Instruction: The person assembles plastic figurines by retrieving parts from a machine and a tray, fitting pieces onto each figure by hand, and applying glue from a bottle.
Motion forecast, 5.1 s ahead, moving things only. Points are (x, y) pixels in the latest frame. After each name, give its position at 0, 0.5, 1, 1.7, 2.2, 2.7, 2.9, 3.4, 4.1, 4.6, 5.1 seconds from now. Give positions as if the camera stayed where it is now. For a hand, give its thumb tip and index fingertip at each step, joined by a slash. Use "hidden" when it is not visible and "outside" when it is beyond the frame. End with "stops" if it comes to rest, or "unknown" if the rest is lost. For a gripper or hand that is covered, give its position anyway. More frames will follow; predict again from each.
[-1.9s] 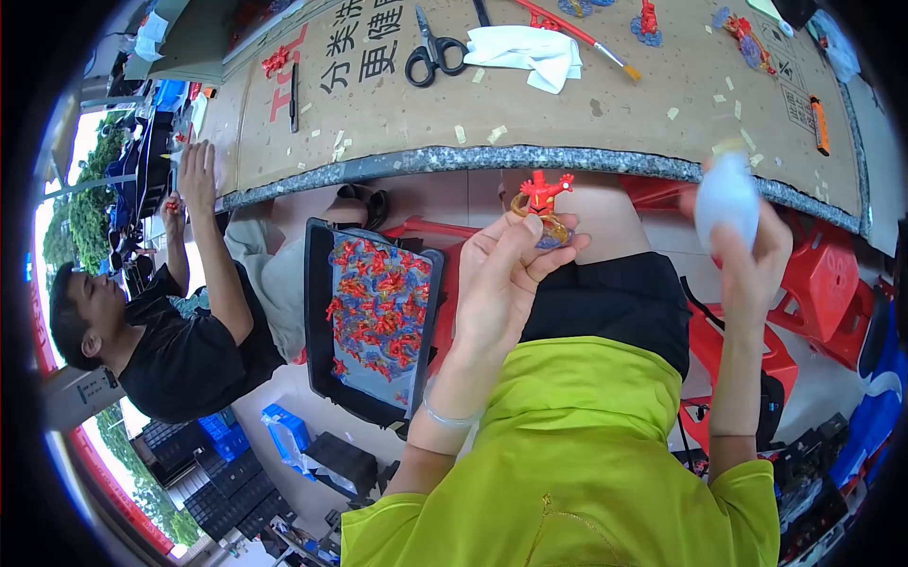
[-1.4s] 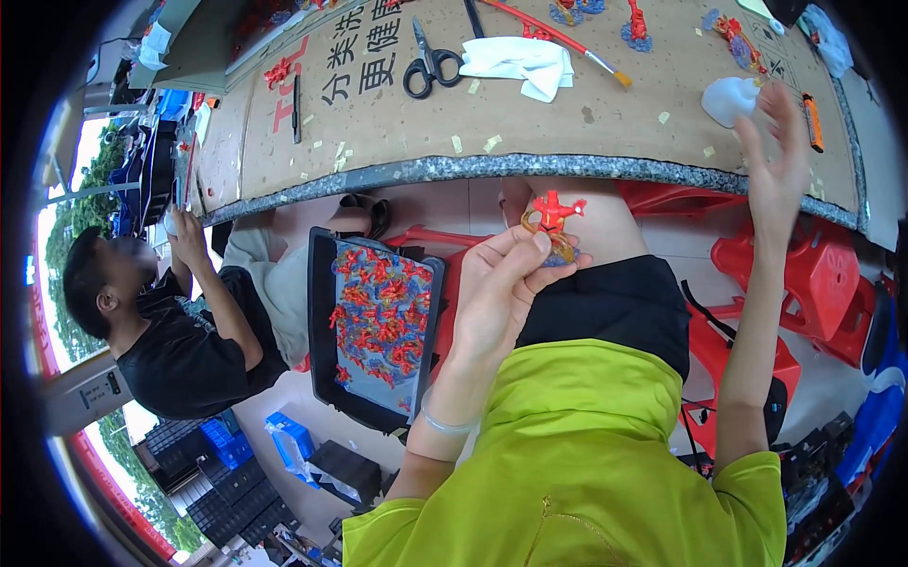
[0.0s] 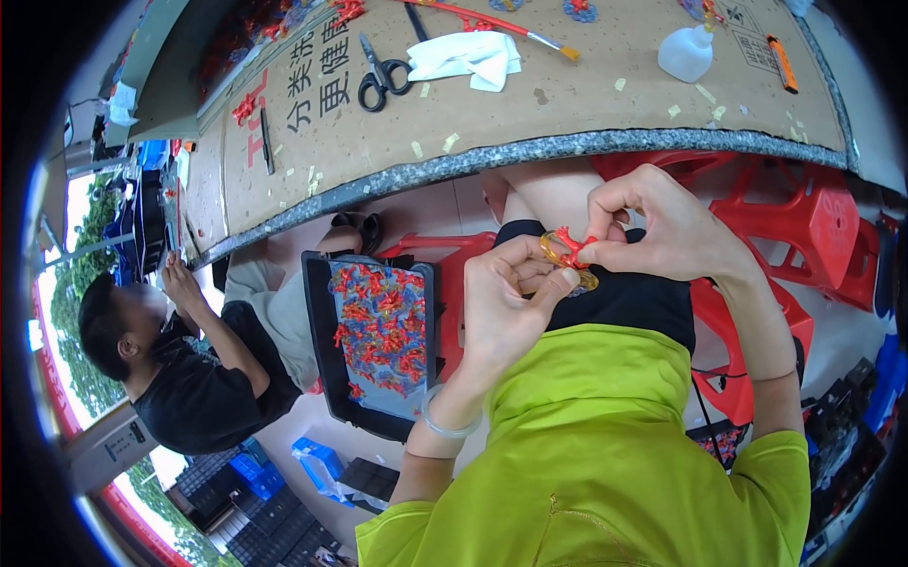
red and gold figurine with blue base: (569, 257) (568, 252) (567, 239) (571, 236) (567, 224) (555, 221) (554, 221) (571, 231) (569, 244) (501, 254) (424, 280)
left hand: (574, 272)/(571, 257) (571, 267)/(563, 252) (541, 233)/(574, 247) (536, 221)/(575, 245) (552, 241)/(550, 223) (552, 252)/(519, 209) (556, 254)/(521, 208) (530, 242)/(511, 199) (555, 272)/(526, 221) (495, 283)/(468, 241) (419, 305)/(411, 282)
right hand: (592, 264)/(608, 256) (596, 260)/(609, 251) (583, 201)/(590, 218) (599, 213)/(575, 207) (606, 204)/(587, 197) (591, 205)/(581, 189) (589, 208)/(582, 193) (594, 211)/(586, 195) (593, 228)/(580, 211) (561, 202)/(549, 178) (547, 192)/(553, 182)

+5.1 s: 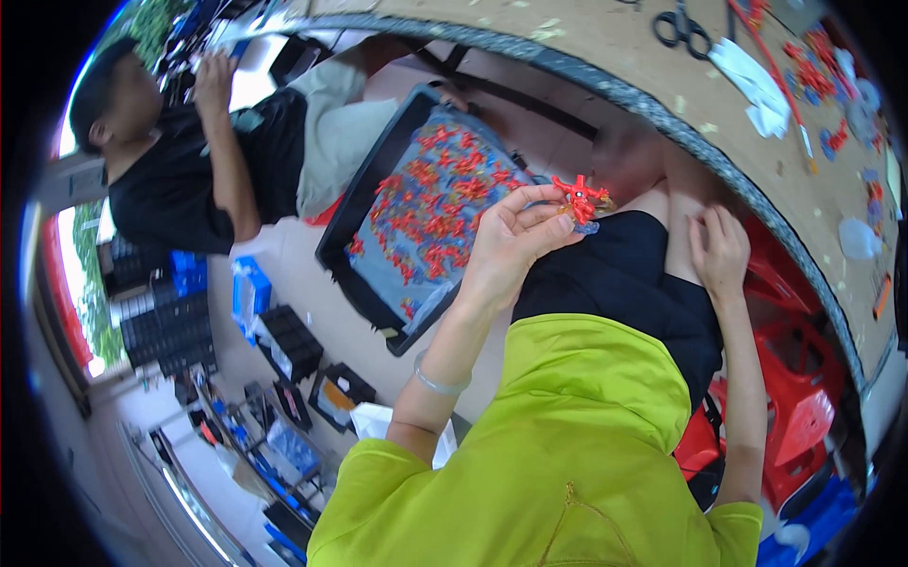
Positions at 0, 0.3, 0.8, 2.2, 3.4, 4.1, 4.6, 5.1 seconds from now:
red and gold figurine with blue base: (582, 201) (414, 245) hidden hidden hidden hidden hidden hidden
red and gold figurine with blue base: hidden hidden hidden (729, 67) (697, 262) (692, 276) (701, 272) (716, 285)
left hand: (564, 219)/(561, 192) (410, 247)/(404, 245) (425, 195)/(394, 172) (747, 113)/(733, 32) (695, 276)/(696, 229) (680, 294)/(684, 231) (692, 271)/(696, 241) (707, 294)/(713, 249)
right hand: (698, 219)/(708, 217) (701, 213)/(708, 219) (684, 224)/(704, 202) (672, 208)/(688, 183) (731, 265)/(724, 248) (713, 250)/(698, 264) (729, 258)/(715, 251) (725, 258)/(716, 251)

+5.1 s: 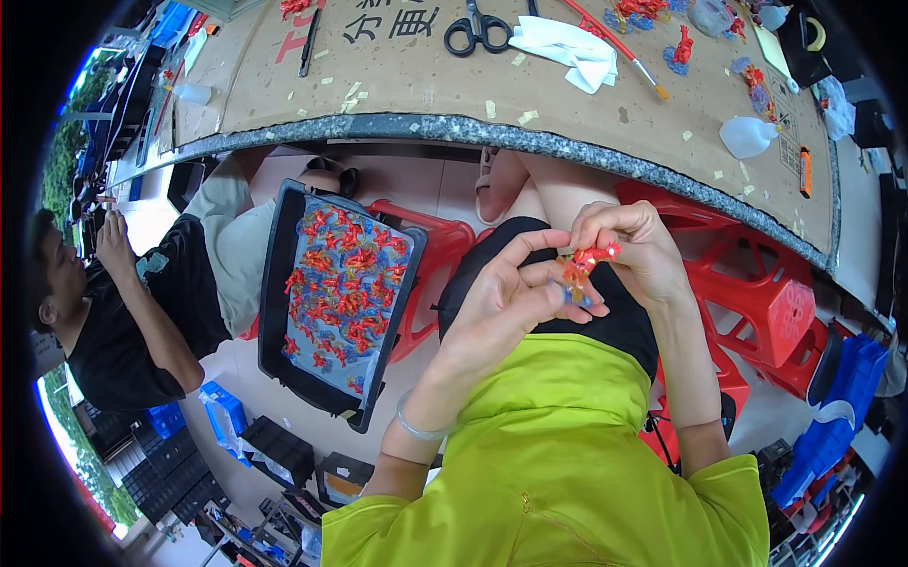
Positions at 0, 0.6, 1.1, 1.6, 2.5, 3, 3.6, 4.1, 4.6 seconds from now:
red and gold figurine with blue base: (585, 268) (556, 256) (554, 253) (523, 228) (513, 221) (523, 219) (527, 222) (555, 222) (573, 227)
red-handled paintbrush: (617, 43) (617, 43) (617, 43) (617, 43) (664, 176) (701, 213) (667, 100) (627, 53) (627, 53)
left hand: (567, 287)/(570, 234) (557, 268)/(525, 217) (559, 273)/(531, 218) (529, 248)/(494, 204) (522, 241)/(485, 195) (528, 235)/(490, 193) (528, 240)/(499, 197) (543, 235)/(546, 209) (573, 247)/(572, 215)
right hand: (587, 237)/(575, 234) (588, 251)/(586, 249) (586, 243)/(583, 242) (614, 98)/(610, 86) (603, 209)/(624, 178) (597, 236)/(604, 225) (653, 148)/(644, 110) (735, 145)/(779, 128) (739, 131)/(753, 114)

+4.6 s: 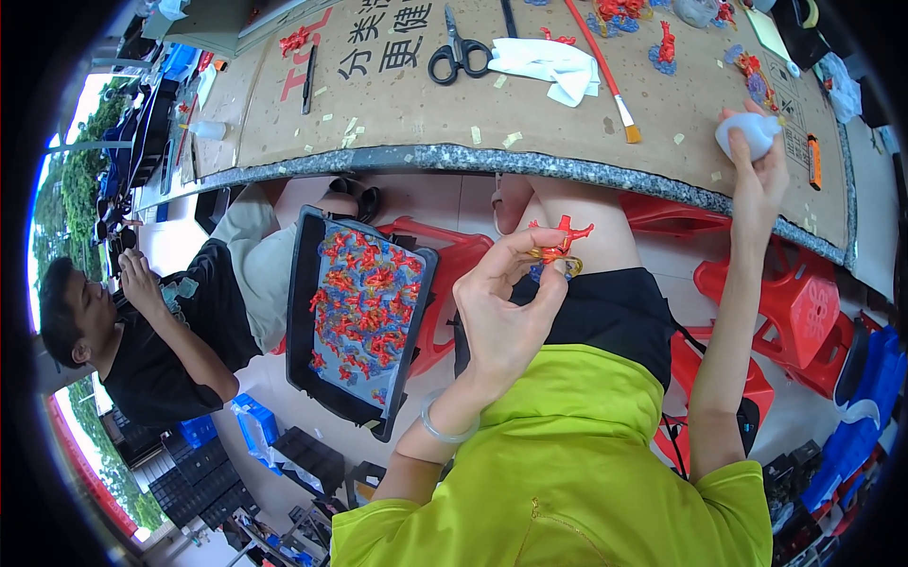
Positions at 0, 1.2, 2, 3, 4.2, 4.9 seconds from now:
white plastic glue bottle: (746, 136) (661, 290) (653, 306) (676, 304) (649, 313) (663, 298)
left hand: (559, 266)/(556, 235) (549, 273)/(548, 238) (550, 267)/(552, 239) (549, 265)/(528, 244) (550, 271)/(529, 251) (545, 263)/(535, 248)
right hand: (733, 127)/(748, 106) (632, 304)/(653, 268) (618, 315)/(651, 277) (641, 317)/(673, 274) (610, 326)/(649, 279) (632, 315)/(656, 270)

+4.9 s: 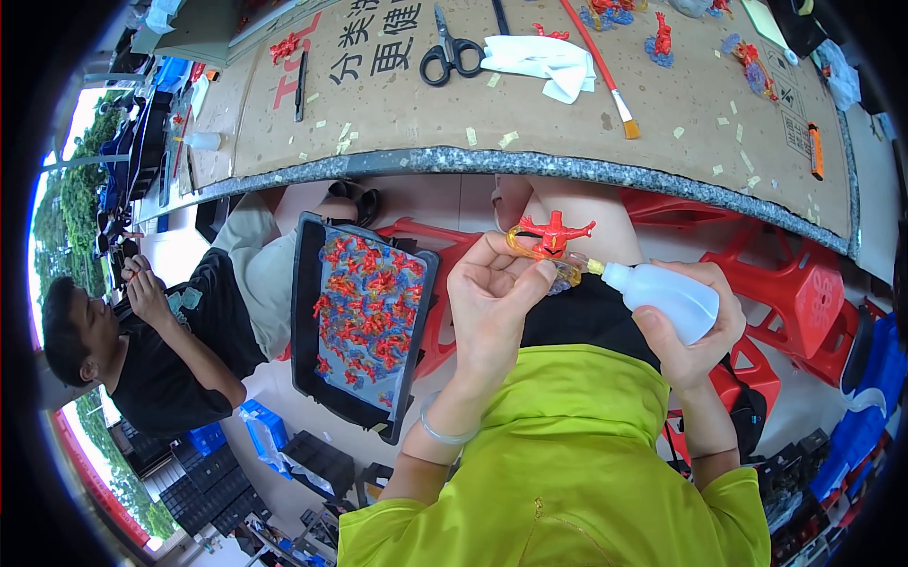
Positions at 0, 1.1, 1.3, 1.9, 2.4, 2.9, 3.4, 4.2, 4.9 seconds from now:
white plastic glue bottle: (668, 298) (726, 105) stops
red and gold figurine with blue base: (552, 244) (568, 251) (576, 254) (590, 273) (592, 271) (583, 265) (577, 261) (482, 220) (500, 226)
white wiping cloth: (542, 61) (542, 61) (542, 61) (542, 61) (542, 61) (542, 61) (542, 61) (573, 79) (540, 259)
left hand: (547, 264)/(537, 249) (564, 268)/(548, 251) (569, 271)/(556, 253) (586, 293)/(580, 270) (588, 290)/(577, 279) (580, 273)/(580, 277) (568, 270)/(573, 275) (482, 233)/(472, 235) (501, 252)/(501, 249)
right hand: (637, 315)/(660, 268) (718, 115)/(732, 90) (766, 164)/(802, 144) (620, 281)/(614, 270) (623, 283)/(619, 270) (614, 257)/(620, 259) (601, 263)/(605, 262) (609, 67)/(595, 50) (546, 257)/(539, 234)

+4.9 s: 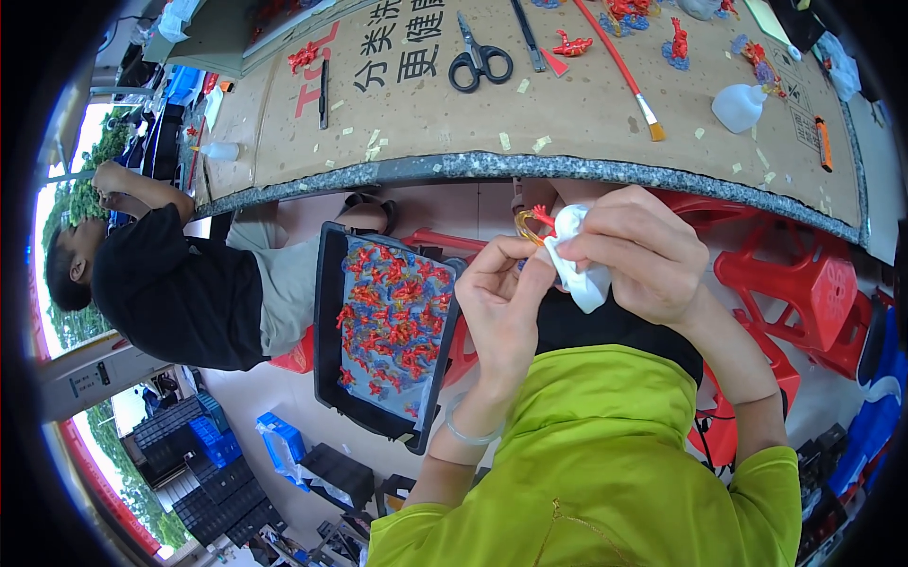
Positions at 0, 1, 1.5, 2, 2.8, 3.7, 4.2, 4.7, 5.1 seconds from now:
red and gold figurine with blue base: (541, 228) (591, 258) (591, 258) (589, 257) (596, 254) (592, 258) (597, 254) (595, 238) (606, 229)
white wiping cloth: (579, 259) (591, 72) stops
left hand: (542, 254)/(542, 251) (589, 270)/(579, 256) (587, 272)/(580, 260) (587, 271)/(583, 262) (579, 248)/(592, 261) (584, 254)/(596, 270) (583, 249)/(596, 262) (563, 227)/(604, 240) (587, 238)/(590, 221)
right hand: (588, 256)/(584, 233) (615, 260)/(608, 251) (616, 262)/(613, 258) (610, 264)/(607, 255) (609, 241)/(611, 239) (615, 253)/(617, 247) (619, 247)/(620, 241) (624, 222)/(608, 211) (627, 218)/(618, 210)

